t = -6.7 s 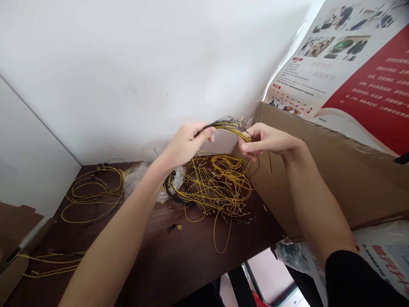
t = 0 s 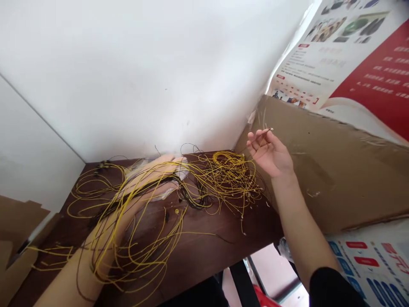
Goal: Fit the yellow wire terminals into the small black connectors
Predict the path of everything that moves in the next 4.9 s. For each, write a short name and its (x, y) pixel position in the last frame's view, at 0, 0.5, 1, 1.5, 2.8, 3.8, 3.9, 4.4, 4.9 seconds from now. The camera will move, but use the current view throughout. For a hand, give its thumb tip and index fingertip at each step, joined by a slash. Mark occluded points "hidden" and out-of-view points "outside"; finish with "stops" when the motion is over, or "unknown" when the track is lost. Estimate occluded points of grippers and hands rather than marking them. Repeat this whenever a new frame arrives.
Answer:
bundle of yellow and black wires: hidden hidden hidden (196, 185) (190, 191) (183, 198) (183, 199) (182, 202) (181, 204)
single dark brown wire: hidden (267, 139) (271, 133) (255, 143) (216, 146) (195, 165) (195, 165) (191, 169) (192, 169)
right hand: (266, 130)/(264, 134) (309, 92)/(313, 97) (317, 76)/(314, 82) (281, 100)/(277, 107) (235, 158)/(233, 160) (208, 164)/(208, 165) (208, 167)/(208, 166) (213, 177)/(207, 179) (204, 180)/(202, 180)

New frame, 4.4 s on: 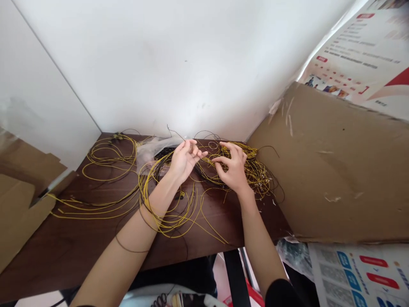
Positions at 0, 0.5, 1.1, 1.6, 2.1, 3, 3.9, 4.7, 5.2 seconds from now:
bundle of yellow and black wires: (185, 181) (184, 182) (185, 183) (187, 184) (186, 184) (186, 183) (186, 182) (187, 181) (171, 185)
single dark brown wire: (199, 150) (200, 150) (200, 152) (208, 154) (205, 155) (198, 149) (201, 143) (205, 133) (197, 122)
left hand: (189, 140)/(195, 144) (195, 139)/(201, 144) (206, 146)/(206, 148) (215, 160)/(213, 158) (207, 151)/(204, 152) (199, 143)/(202, 147) (201, 126)/(205, 144) (227, 152)/(225, 157) (195, 116)/(200, 120)
right hand: (220, 162)/(214, 164) (211, 164)/(208, 164) (216, 158)/(214, 158) (213, 159)/(210, 159) (217, 162)/(217, 164) (227, 160)/(226, 162) (213, 162)/(209, 152) (210, 137)/(203, 140) (214, 151)/(208, 146)

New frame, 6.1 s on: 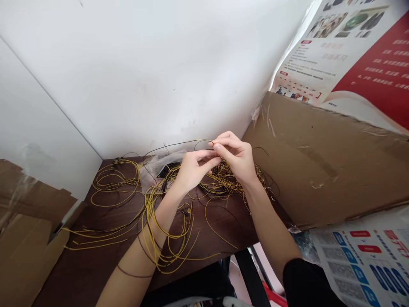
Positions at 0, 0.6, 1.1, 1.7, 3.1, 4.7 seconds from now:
bundle of yellow and black wires: (187, 198) (185, 194) (182, 194) (179, 193) (183, 196) (168, 205)
single dark brown wire: (208, 142) (198, 148) (186, 137) (190, 140) (211, 163) (230, 161)
left hand: (220, 159)/(223, 157) (198, 143)/(203, 146) (161, 121)/(169, 129) (181, 129)/(186, 137) (217, 168)/(211, 176) (213, 168)/(209, 175)
right hand: (214, 146)/(210, 147) (213, 159)/(209, 159) (215, 160)/(213, 160) (226, 151)/(223, 145) (217, 164)/(215, 166) (225, 172)/(222, 172)

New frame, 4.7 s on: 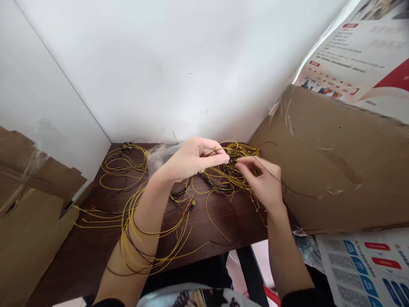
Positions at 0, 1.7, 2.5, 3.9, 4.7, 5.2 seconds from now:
bundle of yellow and black wires: (179, 194) hidden (294, 146) (242, 168) stops
single dark brown wire: (246, 155) (221, 184) (197, 140) (190, 180) (205, 199) (194, 219)
left hand: (229, 161)/(223, 168) (219, 195)/(211, 201) (165, 147)/(162, 152) (176, 191)/(177, 191) (172, 200)/(172, 198) (177, 227)/(178, 225)

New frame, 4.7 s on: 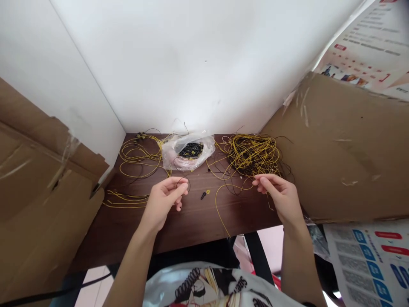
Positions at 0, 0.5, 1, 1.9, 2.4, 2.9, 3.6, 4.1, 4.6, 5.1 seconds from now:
single dark brown wire: (220, 183) (210, 201) (210, 201) (215, 185) (219, 196) (224, 208) stops
single yellow wire: hidden hidden hidden hidden hidden hidden (263, 141) (277, 121) (262, 131) (269, 100)
left hand: (190, 184)/(188, 182) (195, 208)/(194, 207) (206, 199)/(209, 206) (175, 185)/(177, 186) (191, 198)/(190, 196) (192, 198)/(192, 197) (189, 196)/(189, 196) (197, 186)/(198, 186) (265, 134)/(267, 137) (270, 94)/(275, 100)
right hand: (260, 179)/(255, 178) (229, 201)/(225, 196) (209, 215)/(204, 216) (257, 186)/(252, 185) (261, 182)/(256, 181) (279, 139)/(277, 146) (264, 141)/(270, 142) (285, 95)/(286, 100) (260, 108)/(260, 108) (251, 146)/(250, 147)

